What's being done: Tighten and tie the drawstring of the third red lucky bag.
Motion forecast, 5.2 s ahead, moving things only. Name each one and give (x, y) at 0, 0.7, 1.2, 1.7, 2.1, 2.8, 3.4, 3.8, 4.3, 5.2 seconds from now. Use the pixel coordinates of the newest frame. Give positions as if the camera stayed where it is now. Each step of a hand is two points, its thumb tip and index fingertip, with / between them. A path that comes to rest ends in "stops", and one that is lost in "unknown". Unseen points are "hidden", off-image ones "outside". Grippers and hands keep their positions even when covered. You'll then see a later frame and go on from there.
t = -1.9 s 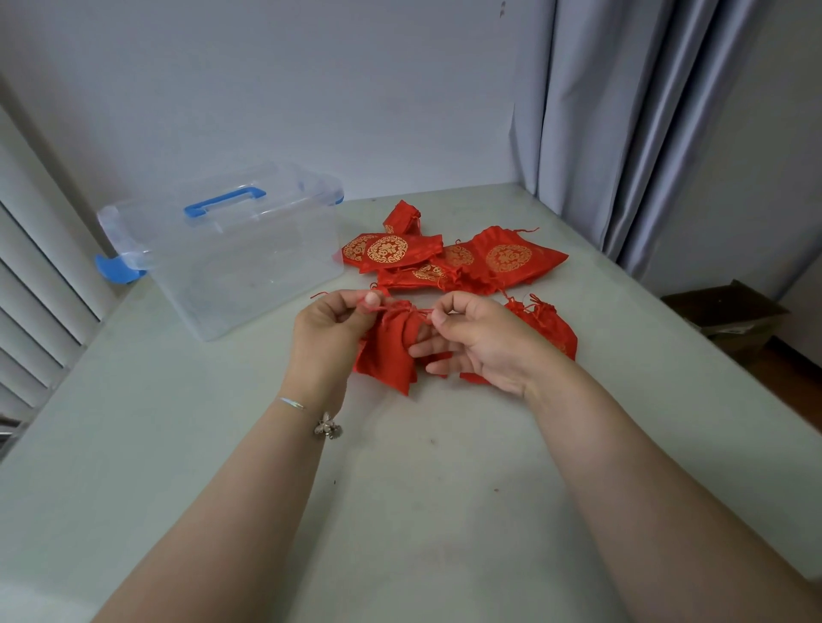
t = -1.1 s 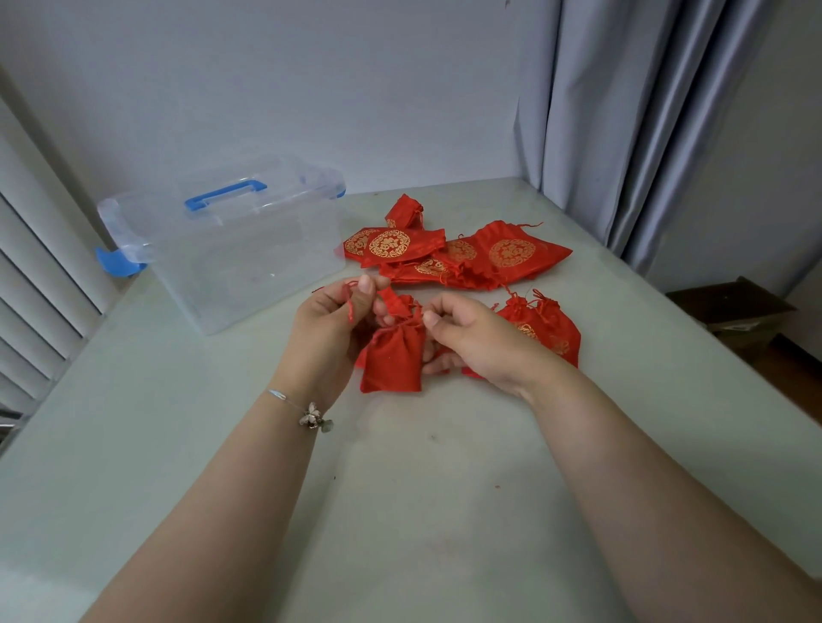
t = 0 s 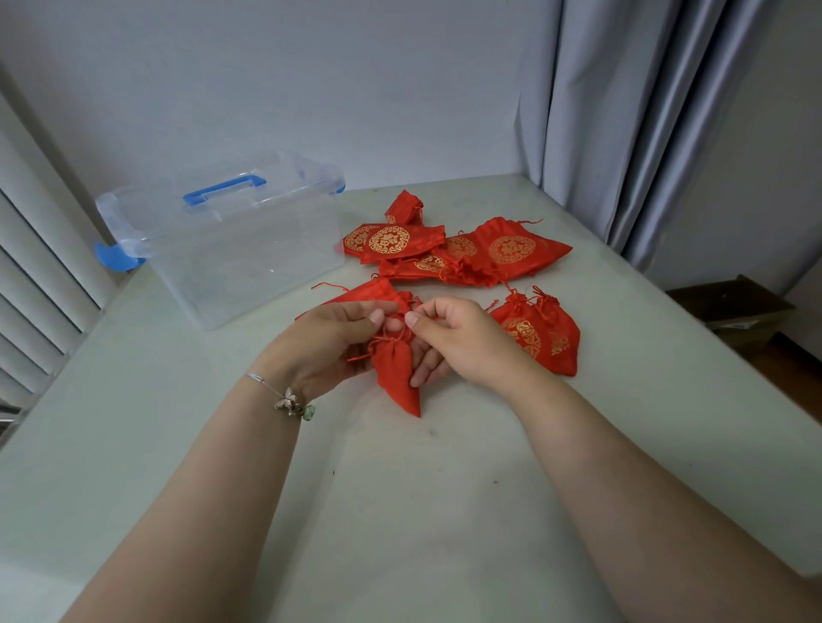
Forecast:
red drawstring lucky bag: (397, 371) (402, 372) (411, 376) (410, 349) (405, 358) (438, 365) (419, 349) (423, 362) (412, 370) (402, 363)
left hand: (386, 314)/(404, 309) (400, 323)/(400, 322) (412, 340)/(417, 341) (405, 303)/(417, 308) (390, 308)/(394, 305) (404, 322)/(403, 310) (399, 329)/(407, 322) (404, 314)/(421, 301) (407, 323)/(413, 317) (396, 310)/(404, 309)
right hand: (404, 313)/(407, 329) (400, 312)/(406, 319) (399, 314)/(409, 319) (413, 305)/(411, 323) (409, 302)/(427, 328) (408, 318)/(412, 328) (402, 321)/(410, 329) (417, 310)/(407, 311) (420, 331)/(423, 327) (418, 322)/(427, 323)

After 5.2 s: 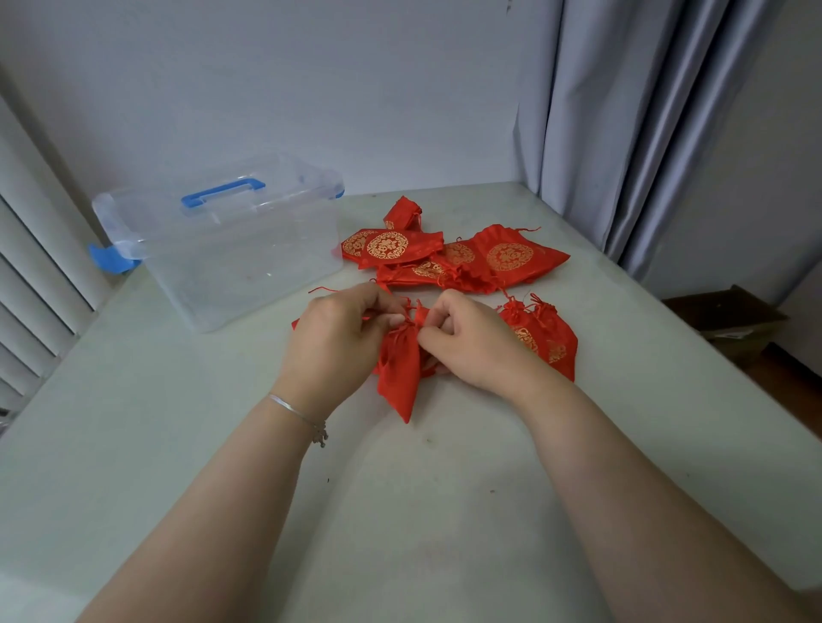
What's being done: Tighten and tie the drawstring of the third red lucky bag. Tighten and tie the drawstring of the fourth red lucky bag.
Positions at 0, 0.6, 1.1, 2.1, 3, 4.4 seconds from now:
red drawstring lucky bag: (399, 370) (411, 369) (506, 338) (523, 328) stops
red drawstring lucky bag: (437, 346) (437, 346) (437, 346) (414, 328) (386, 345) (408, 349)
left hand: (393, 316)/(402, 315) (406, 308)/(407, 310) (395, 327)/(377, 313) (396, 299)/(374, 349) (342, 279)/(364, 282) (302, 271)/(325, 280)
right hand: (416, 328)/(424, 330) (422, 314)/(420, 322) (523, 284)/(516, 268) (416, 305)/(425, 308) (414, 307)/(419, 324) (425, 277)/(415, 278)

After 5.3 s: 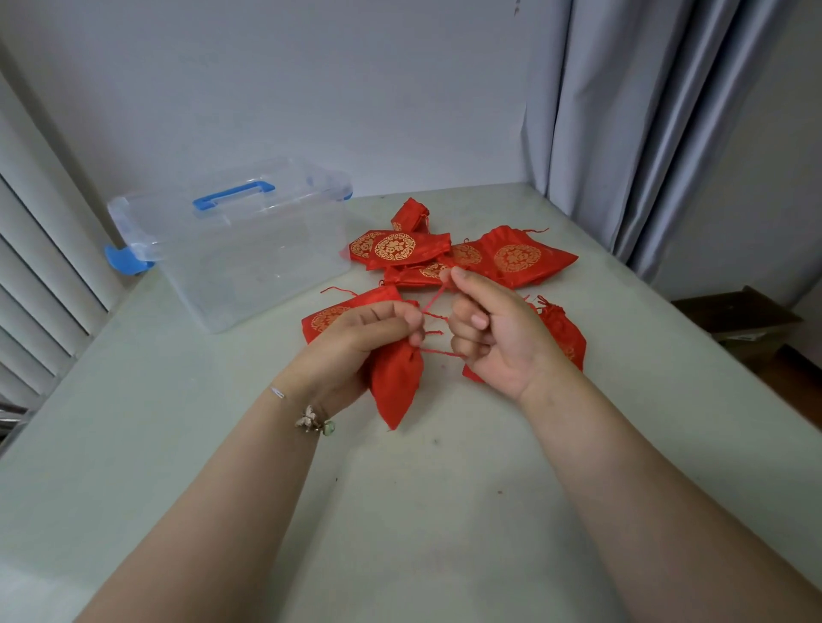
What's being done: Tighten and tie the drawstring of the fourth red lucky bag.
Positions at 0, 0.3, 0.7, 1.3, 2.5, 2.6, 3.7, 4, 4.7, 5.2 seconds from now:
red drawstring lucky bag: (396, 379) (397, 384) (399, 339) (435, 360) (427, 363) (431, 363) (414, 348) (419, 349) (393, 363) (393, 365)
left hand: (426, 322)/(426, 330) (426, 346)/(428, 340) (389, 299)/(391, 290) (411, 324)/(415, 311) (408, 314)/(426, 305) (412, 313)/(426, 306) (401, 304)/(404, 312) (404, 303)/(410, 310) (408, 307)/(389, 333) (398, 336)/(406, 341)
right hand: (453, 271)/(444, 279) (463, 277)/(460, 286) (445, 292)/(449, 305) (419, 318)/(419, 328) (429, 323)/(423, 320) (430, 325)/(426, 321) (429, 320)/(434, 320) (432, 315)/(433, 314) (406, 327)/(407, 326) (410, 328)/(405, 325)

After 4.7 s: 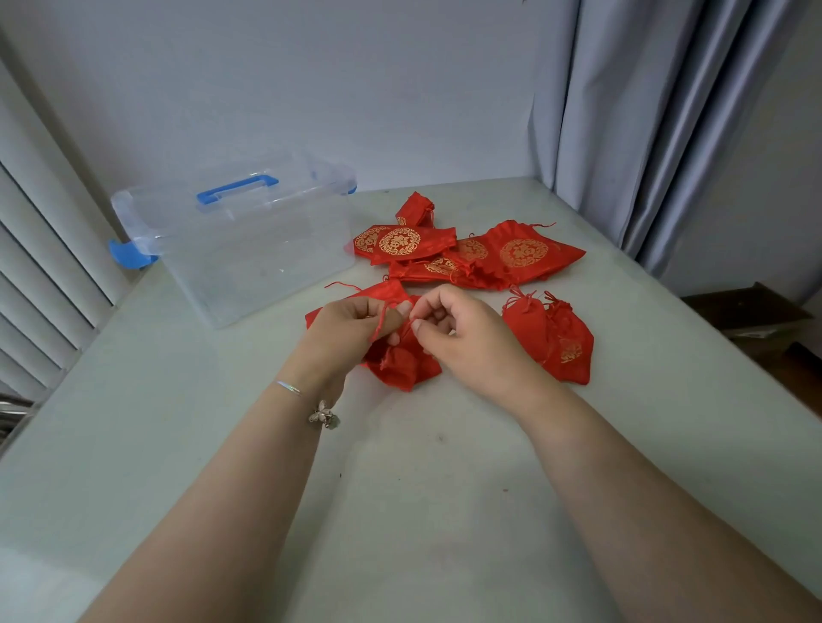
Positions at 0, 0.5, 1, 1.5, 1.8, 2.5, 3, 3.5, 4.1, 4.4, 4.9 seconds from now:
red drawstring lucky bag: (398, 360) (398, 362) (403, 366) (415, 354) (414, 351) (420, 353) (434, 358) (410, 366) (418, 355) (418, 351) (477, 329)
left hand: (413, 303)/(394, 329) (403, 332)/(411, 337) (422, 341)/(417, 338) (406, 318)/(411, 315) (399, 319)/(400, 312) (395, 330)/(413, 318) (415, 313)/(421, 303) (412, 310)/(420, 314) (400, 299)/(406, 307) (401, 309)/(405, 310) (405, 301)/(394, 298)
right hand: (411, 323)/(412, 322) (415, 323)/(410, 321) (411, 318)/(400, 310) (423, 312)/(427, 322) (413, 324)/(419, 337) (415, 318)/(410, 323) (426, 317)/(412, 308) (432, 324)/(432, 323) (431, 320)/(432, 323) (438, 324)/(442, 328) (492, 280)/(486, 288)

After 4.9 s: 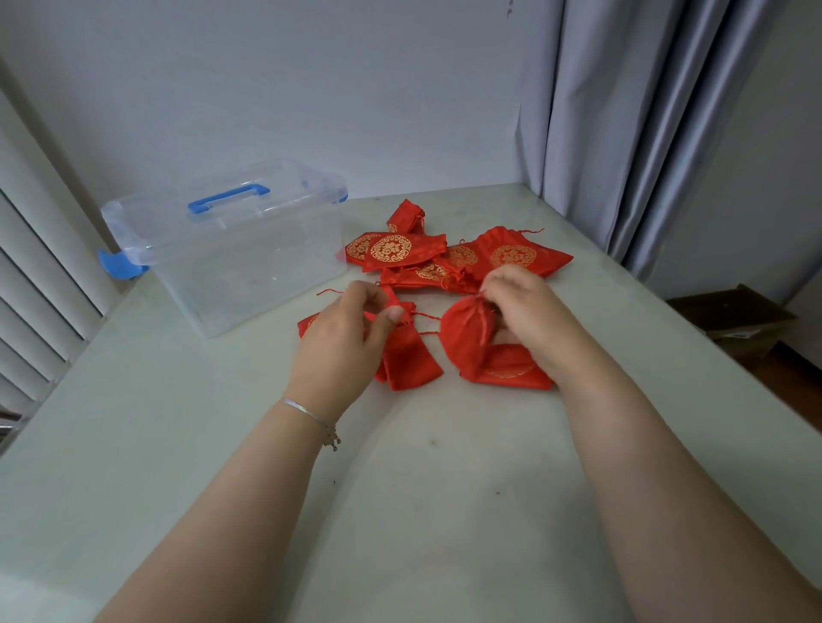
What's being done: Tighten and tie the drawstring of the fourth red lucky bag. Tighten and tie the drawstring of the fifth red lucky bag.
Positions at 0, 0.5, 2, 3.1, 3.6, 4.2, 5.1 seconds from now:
red drawstring lucky bag: (467, 334) (510, 345) (539, 323) stops
red drawstring lucky bag: (410, 360) (407, 356) (417, 348) (421, 374) (416, 350) (438, 374) (409, 356)
left hand: (397, 307)/(386, 305) (392, 348)/(388, 327) (340, 279)/(357, 320) (412, 324)/(420, 320) (398, 318)/(394, 308) (417, 331)/(399, 313) (406, 300)/(410, 290)
right hand: (482, 285)/(476, 293) (510, 271)/(507, 243) (485, 252)/(471, 273) (415, 323)/(411, 337) (419, 313)/(432, 332) (418, 327)/(419, 331) (415, 305)/(401, 308)

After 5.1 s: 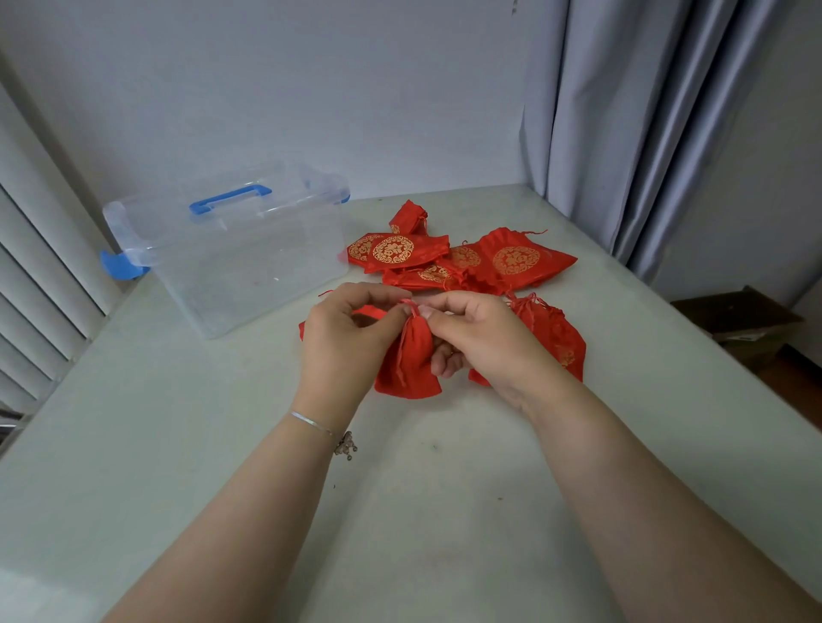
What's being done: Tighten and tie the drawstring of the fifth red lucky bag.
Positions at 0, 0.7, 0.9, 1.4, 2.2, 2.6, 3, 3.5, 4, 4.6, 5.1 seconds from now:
red drawstring lucky bag: (410, 360) (418, 346) (419, 356) (410, 354) (420, 374) (418, 382) (419, 338) (418, 340) (433, 361) (422, 367) (417, 373)
left hand: (407, 303)/(411, 293) (409, 306)/(421, 293) (417, 309)/(424, 307) (354, 280)/(376, 296) (410, 337)/(415, 339) (407, 335)/(412, 335) (398, 322)/(407, 320) (393, 327)/(398, 321) (403, 332)/(414, 317) (406, 326)/(419, 316) (412, 322)/(416, 312)
right hand: (416, 308)/(403, 311) (434, 319)/(429, 319) (439, 321)/(431, 319) (423, 320)/(424, 319) (412, 319)/(412, 324) (412, 326)/(390, 322) (418, 306)/(422, 321) (416, 301)/(400, 296) (416, 315)/(425, 341) (423, 337)/(407, 324) (427, 331)/(423, 332)

